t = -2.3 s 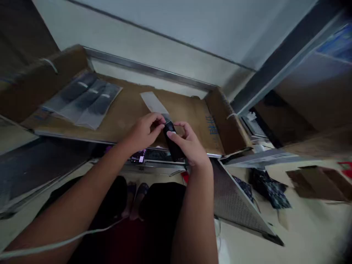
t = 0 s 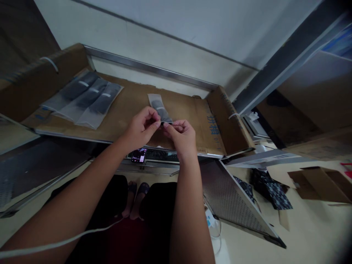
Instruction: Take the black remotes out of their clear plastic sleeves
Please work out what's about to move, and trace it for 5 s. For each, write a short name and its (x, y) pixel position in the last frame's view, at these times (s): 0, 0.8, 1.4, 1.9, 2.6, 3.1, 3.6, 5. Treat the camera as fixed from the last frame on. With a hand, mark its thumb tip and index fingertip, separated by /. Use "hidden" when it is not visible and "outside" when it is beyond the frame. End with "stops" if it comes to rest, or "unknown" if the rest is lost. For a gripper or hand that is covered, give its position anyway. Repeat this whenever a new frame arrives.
black remote control: (162, 113) (157, 113) (158, 117) (157, 119) (155, 119) (155, 118) (154, 117) (154, 121)
clear plastic sleeve: (159, 109) (156, 113) (157, 117) (156, 119) (155, 119) (155, 118) (153, 119) (154, 124)
left hand: (161, 124)/(157, 121) (155, 134)/(156, 132) (154, 132)/(158, 134) (150, 119)/(157, 117) (149, 123)/(153, 121) (148, 122)/(151, 121) stops
right hand: (165, 123)/(174, 125) (165, 130)/(163, 129) (168, 142)/(163, 138) (167, 127)/(159, 126) (162, 122)/(159, 123) (161, 122)/(158, 124) (159, 120)/(158, 125) (163, 122)/(162, 129)

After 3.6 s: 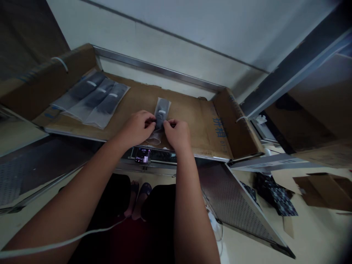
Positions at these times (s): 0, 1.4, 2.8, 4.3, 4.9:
black remote control: (161, 119) (161, 123) (162, 121) (125, 100) (123, 102)
clear plastic sleeve: (160, 120) (161, 126) (163, 127) (124, 105) (121, 107)
left hand: (154, 124)/(157, 122) (155, 126)/(157, 121) (153, 149)/(162, 149) (139, 99)/(142, 93) (157, 117)/(158, 117)
right hand: (166, 122)/(164, 126) (169, 124)/(168, 130) (173, 154)/(171, 149) (187, 122)/(185, 125) (194, 123)/(190, 126)

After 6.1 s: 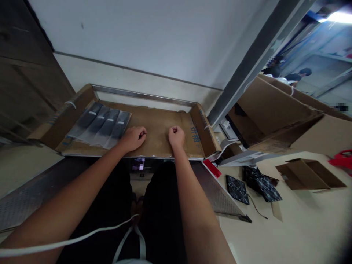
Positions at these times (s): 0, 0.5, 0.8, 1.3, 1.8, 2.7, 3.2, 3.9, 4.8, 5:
left hand: (145, 136)/(146, 135) (143, 136)/(144, 137) (143, 136)/(143, 137) (143, 136)/(144, 138) (152, 168)/(153, 170) (139, 166)/(136, 160) (107, 168)/(108, 164) (116, 135)/(116, 128) (118, 136)/(116, 131) (116, 134)/(115, 133)

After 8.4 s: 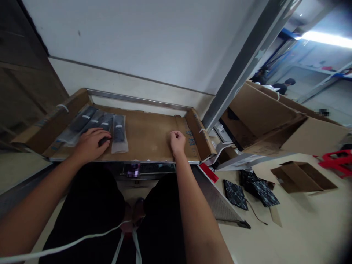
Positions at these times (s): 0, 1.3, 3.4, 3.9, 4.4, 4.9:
black remote control: (119, 129) (119, 129) hidden (136, 132) (160, 123) (161, 125)
clear plastic sleeve: (119, 133) (119, 133) hidden (131, 138) (160, 127) (161, 128)
right hand: (172, 133)/(171, 134) (172, 133)/(170, 134) (173, 133)/(171, 134) (171, 130)/(170, 134) (160, 138)/(161, 140) (159, 140)/(160, 139)

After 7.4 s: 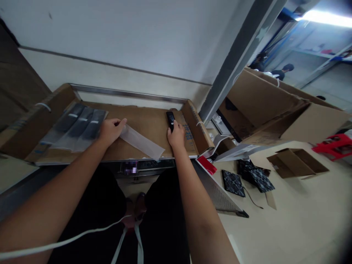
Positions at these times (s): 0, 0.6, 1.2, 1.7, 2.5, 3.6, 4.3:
black remote control: (172, 124) (180, 127) (183, 126) stops
clear plastic sleeve: (141, 142) (142, 143) (141, 143) (141, 143) (128, 143) (130, 134) (129, 129)
left hand: (126, 121)/(124, 127) (125, 121)/(123, 128) (124, 121)/(122, 128) (125, 121)/(123, 128) (133, 115)/(125, 107) (145, 130)/(137, 121) (144, 129)/(137, 119)
right hand: (170, 129)/(173, 121) (178, 129)/(176, 125) (182, 127)/(178, 126) (177, 126)/(175, 124) (163, 126)/(165, 132) (167, 124)/(166, 130) (167, 124)/(166, 130)

